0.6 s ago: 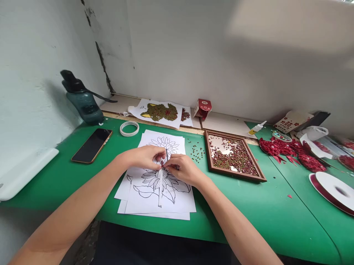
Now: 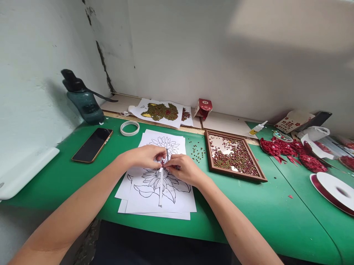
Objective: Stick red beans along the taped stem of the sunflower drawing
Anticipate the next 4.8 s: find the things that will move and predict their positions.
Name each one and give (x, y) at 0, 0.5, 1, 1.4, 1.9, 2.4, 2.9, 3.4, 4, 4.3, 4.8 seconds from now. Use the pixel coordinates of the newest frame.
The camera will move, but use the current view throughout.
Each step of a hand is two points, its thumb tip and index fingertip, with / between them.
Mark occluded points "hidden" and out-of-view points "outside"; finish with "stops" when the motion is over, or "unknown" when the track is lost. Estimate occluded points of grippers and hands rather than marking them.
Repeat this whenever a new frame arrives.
left hand: (160, 166)/(162, 161) (161, 164)/(162, 161) (166, 165)/(162, 160) (166, 165)/(162, 161) (166, 166)/(162, 161) (166, 166)/(162, 161) (169, 160)/(166, 158) (169, 160)/(163, 161) (161, 162)/(162, 164) (164, 163)/(164, 166) (162, 165)/(162, 165)
right hand: (168, 167)/(162, 169) (168, 167)/(162, 170) (172, 159)/(167, 162) (200, 147)/(197, 143) (201, 147)/(200, 140) (196, 148)/(194, 144) (197, 146)/(194, 141) (197, 148)/(190, 147) (193, 149)/(186, 144) stops

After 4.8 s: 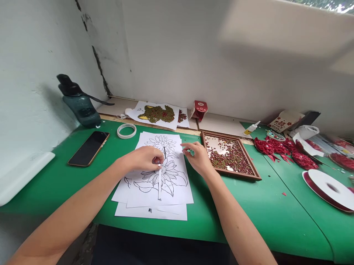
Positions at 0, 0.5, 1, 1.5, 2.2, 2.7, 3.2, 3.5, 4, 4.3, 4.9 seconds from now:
small red bean: (183, 152) (182, 153) (181, 153) (180, 154) (179, 155) (179, 155) (178, 153) (167, 162) (162, 164) stops
right hand: (187, 151)/(180, 146) (185, 153)/(179, 146) (185, 152)/(178, 147) (183, 153)/(177, 148) (181, 154)/(177, 149) (182, 154)/(177, 149) (181, 153)/(175, 148) (169, 160)/(161, 155) (165, 163)/(157, 153) stops

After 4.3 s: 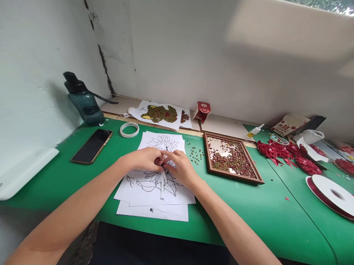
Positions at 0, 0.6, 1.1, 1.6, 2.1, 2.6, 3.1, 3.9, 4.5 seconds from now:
left hand: (162, 171)/(156, 166) (162, 171)/(159, 167) (163, 171)/(160, 167) (162, 170)/(160, 167) (162, 170)/(160, 167) (162, 163)/(164, 164) (164, 162)/(164, 161) stops
right hand: (166, 163)/(160, 153) (169, 164)/(160, 155) (169, 165)/(159, 154) (169, 165)/(159, 155) (168, 165)/(159, 154) (194, 150)/(190, 137) (208, 150)/(207, 136) (205, 151)/(201, 138) (203, 151)/(200, 139)

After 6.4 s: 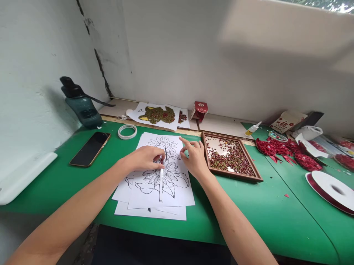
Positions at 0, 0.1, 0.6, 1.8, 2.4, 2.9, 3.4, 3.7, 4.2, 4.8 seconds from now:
small red bean: (181, 152) (181, 152) (179, 153) (180, 153) (179, 153) (178, 153) (177, 153) (176, 153) (164, 161) (163, 162)
left hand: (164, 166)/(162, 162) (164, 166)/(162, 162) (164, 164)/(162, 163) (167, 161)/(169, 148) (166, 161)/(169, 147) (168, 164)/(170, 150) (167, 164)/(170, 150) (162, 158)/(170, 151) stops
right hand: (184, 152)/(178, 138) (184, 152)/(178, 138) (184, 152)/(177, 138) (183, 152)/(177, 139) (183, 153)/(176, 139) (181, 153)/(175, 140) (180, 153)/(174, 140) (179, 153)/(173, 139) (169, 160)/(159, 147) (168, 159)/(159, 147)

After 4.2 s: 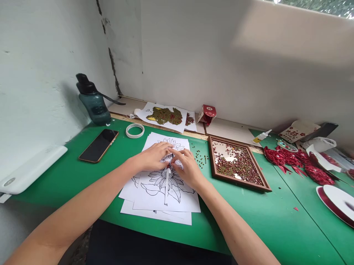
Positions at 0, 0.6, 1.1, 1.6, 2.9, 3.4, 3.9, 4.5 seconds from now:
right hand: (175, 163)/(167, 148) (174, 161)/(167, 148) (175, 164)/(168, 149) (175, 163)/(168, 149) (177, 162)/(169, 149) (176, 165)/(166, 150) (177, 162)/(169, 151) (208, 154)/(207, 138)

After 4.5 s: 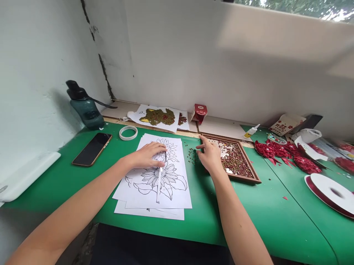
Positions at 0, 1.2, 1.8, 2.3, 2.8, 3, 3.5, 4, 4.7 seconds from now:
small red bean: hidden hidden (189, 151) (172, 158) (171, 161) stops
left hand: (165, 165)/(169, 152) (166, 166)/(170, 152) (165, 157)/(170, 151) (169, 159)/(172, 158) (167, 160)/(168, 162) stops
right hand: (200, 151)/(198, 136) (202, 153)/(197, 140) (193, 149)/(188, 135) (170, 158)/(180, 134) (169, 161)/(179, 133) (168, 161)/(178, 134) (167, 160)/(176, 135) (167, 160)/(176, 135) (168, 160)/(179, 133)

